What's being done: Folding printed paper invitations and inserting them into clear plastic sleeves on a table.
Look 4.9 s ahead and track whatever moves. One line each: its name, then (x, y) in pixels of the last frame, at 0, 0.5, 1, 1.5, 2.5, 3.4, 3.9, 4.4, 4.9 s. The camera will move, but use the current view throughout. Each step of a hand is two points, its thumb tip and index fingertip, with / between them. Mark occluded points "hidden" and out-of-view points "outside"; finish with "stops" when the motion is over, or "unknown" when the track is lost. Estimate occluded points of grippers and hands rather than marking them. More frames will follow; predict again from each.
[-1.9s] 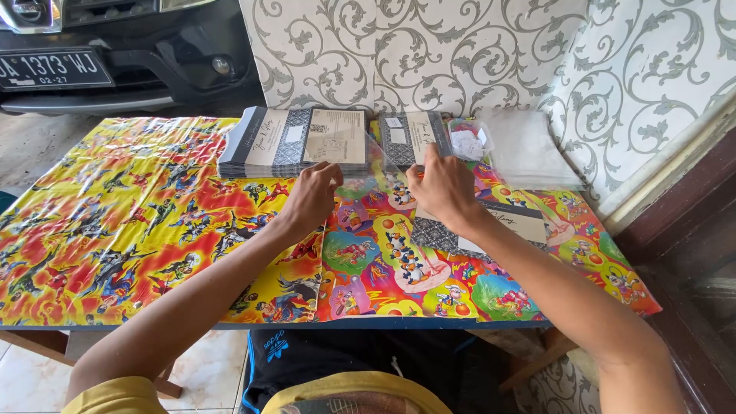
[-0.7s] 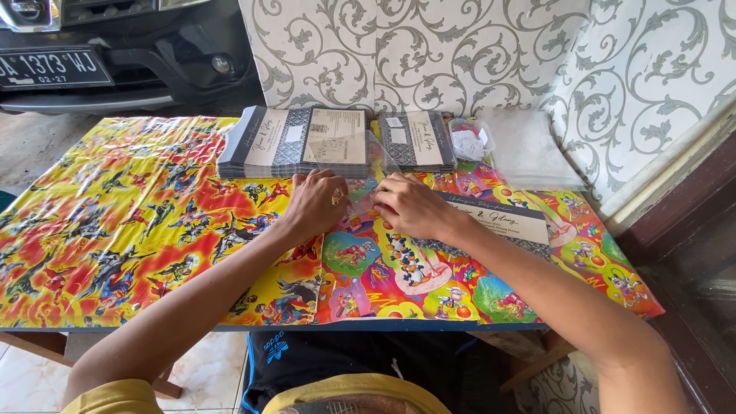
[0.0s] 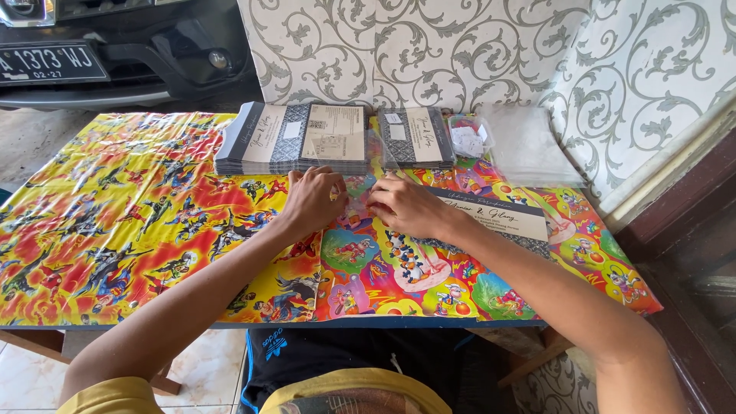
left hand: (345, 197)/(341, 195) (344, 197)/(339, 198) (340, 197)/(338, 197) (342, 202)/(356, 195) (349, 197)/(359, 187) (352, 199)/(362, 185) (348, 199)/(357, 188) (345, 194)/(360, 189) (345, 204)/(350, 196)
right hand: (368, 208)/(369, 206) (361, 209)/(368, 198) (365, 212)/(368, 211) (368, 212)/(367, 212) (372, 208)/(370, 209) (379, 209)/(376, 213) (375, 216)/(369, 215) (415, 202)/(412, 201) (399, 195)/(380, 199)

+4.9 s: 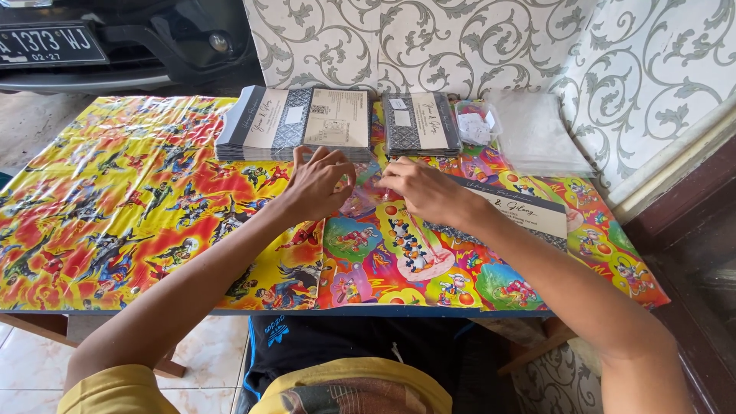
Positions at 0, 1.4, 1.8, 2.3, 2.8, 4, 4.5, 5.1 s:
left hand: (348, 191)/(353, 184) (351, 191)/(372, 180) (353, 189)/(377, 177) (357, 185)/(379, 174) (360, 191)/(373, 179) (360, 186)/(370, 176) (357, 186)/(370, 176) (353, 159)/(341, 169)
right hand: (403, 182)/(383, 186) (386, 193)/(384, 193) (405, 200)/(401, 206) (405, 171)/(412, 179) (391, 203)/(385, 194) (376, 210)/(380, 214) (379, 219)/(382, 222) (391, 179)/(391, 176)

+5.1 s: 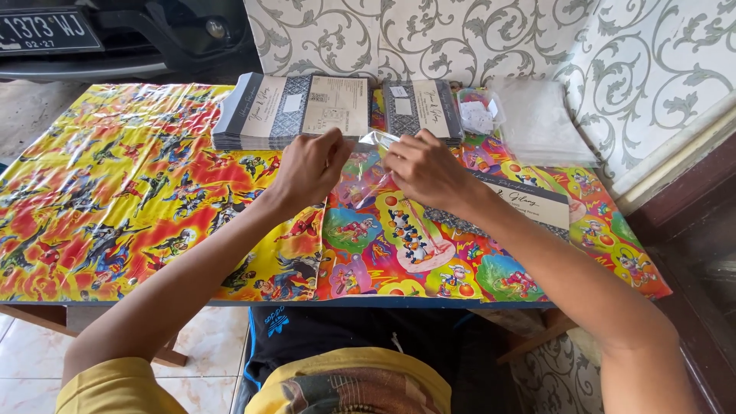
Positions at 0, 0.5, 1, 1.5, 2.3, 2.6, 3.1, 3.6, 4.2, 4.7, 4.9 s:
clear plastic sleeve: (366, 159) (364, 137) (363, 128) (367, 132) (372, 123) (370, 125) (372, 125) (368, 125) (366, 130) stops
left hand: (352, 150)/(340, 161) (370, 165)/(384, 191) (363, 157)/(351, 139) (353, 169)/(349, 134) (344, 157)/(324, 127) (338, 153)/(323, 125) (338, 147)/(316, 121) (337, 150)/(308, 113) (329, 153)/(306, 115) (339, 167)/(322, 120) (335, 165)/(323, 118)
right hand: (391, 171)/(391, 168) (408, 140)/(402, 145) (390, 153)/(382, 132) (397, 157)/(393, 136) (418, 127)/(428, 130) (409, 133)/(420, 130) (415, 129)/(427, 119) (415, 127)/(428, 117) (406, 155)/(413, 132) (412, 155)/(415, 135) (413, 152)/(418, 133)

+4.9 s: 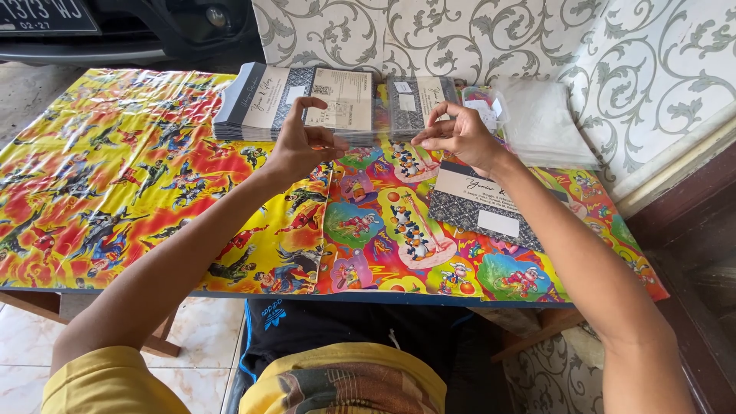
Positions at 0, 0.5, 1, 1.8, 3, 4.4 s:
clear plastic sleeve: (377, 124) (382, 144) (385, 150) (390, 150) (390, 148) (392, 144)
left hand: (340, 157)/(329, 108) (344, 188)/(356, 134) (337, 188)/(364, 137) (344, 189)/(374, 138) (348, 182)/(366, 146) (369, 179)/(369, 187)
right hand: (419, 146)/(424, 128) (419, 172)/(415, 149) (440, 166)/(417, 147) (414, 163)/(432, 118) (415, 166)/(406, 147) (405, 146)/(410, 136)

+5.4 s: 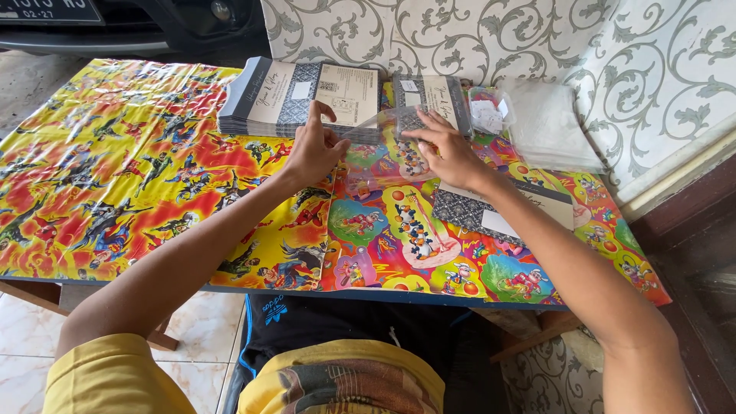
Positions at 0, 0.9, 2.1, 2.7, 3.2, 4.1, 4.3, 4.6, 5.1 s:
folded navy and cream invitation: (504, 205) (504, 205) (495, 199) (411, 167) (416, 170) (455, 193) (453, 190) (462, 184) (460, 166)
left hand: (346, 143)/(336, 119) (339, 140)/(340, 131) (385, 172)/(389, 153) (385, 145)/(348, 183) (375, 138)/(355, 174) (377, 177)/(382, 168) (373, 172)/(379, 161) (381, 180)/(383, 171) (374, 179)/(373, 167)
right hand: (423, 145)/(403, 137) (454, 143)/(441, 134) (462, 161)/(452, 168) (424, 117)/(419, 126) (418, 112)/(409, 142) (447, 143)/(448, 165) (443, 140)/(454, 162) (458, 133)/(463, 157) (473, 116)/(472, 135)

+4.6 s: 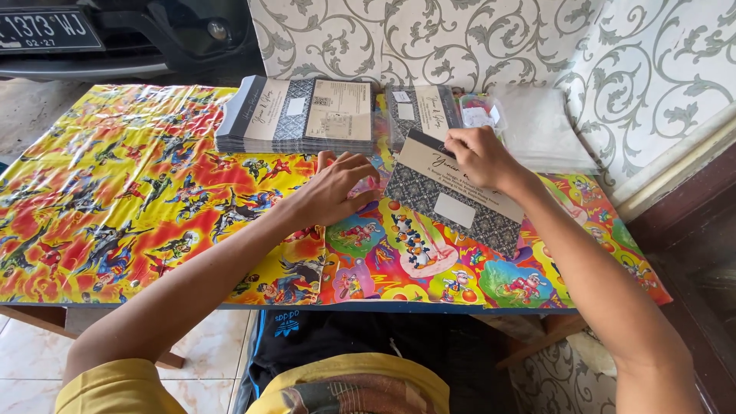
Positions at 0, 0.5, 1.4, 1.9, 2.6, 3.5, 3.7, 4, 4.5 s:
folded navy and cream invitation: (457, 192) (454, 174) (445, 207) (456, 225) (446, 223) (422, 227) (415, 228) (413, 230) (422, 232)
left hand: (376, 192)/(378, 182) (369, 190)/(368, 179) (367, 192)/(372, 185) (368, 180)/(367, 178) (367, 181)/(365, 182) (332, 166)/(321, 179) (337, 165)/(324, 177) (339, 163)/(330, 170) (336, 166)/(332, 166)
right hand: (450, 142)/(457, 165) (464, 125)/(464, 143) (432, 165)/(429, 175) (423, 183)/(417, 194) (431, 174)/(427, 184) (430, 182)/(431, 190) stops

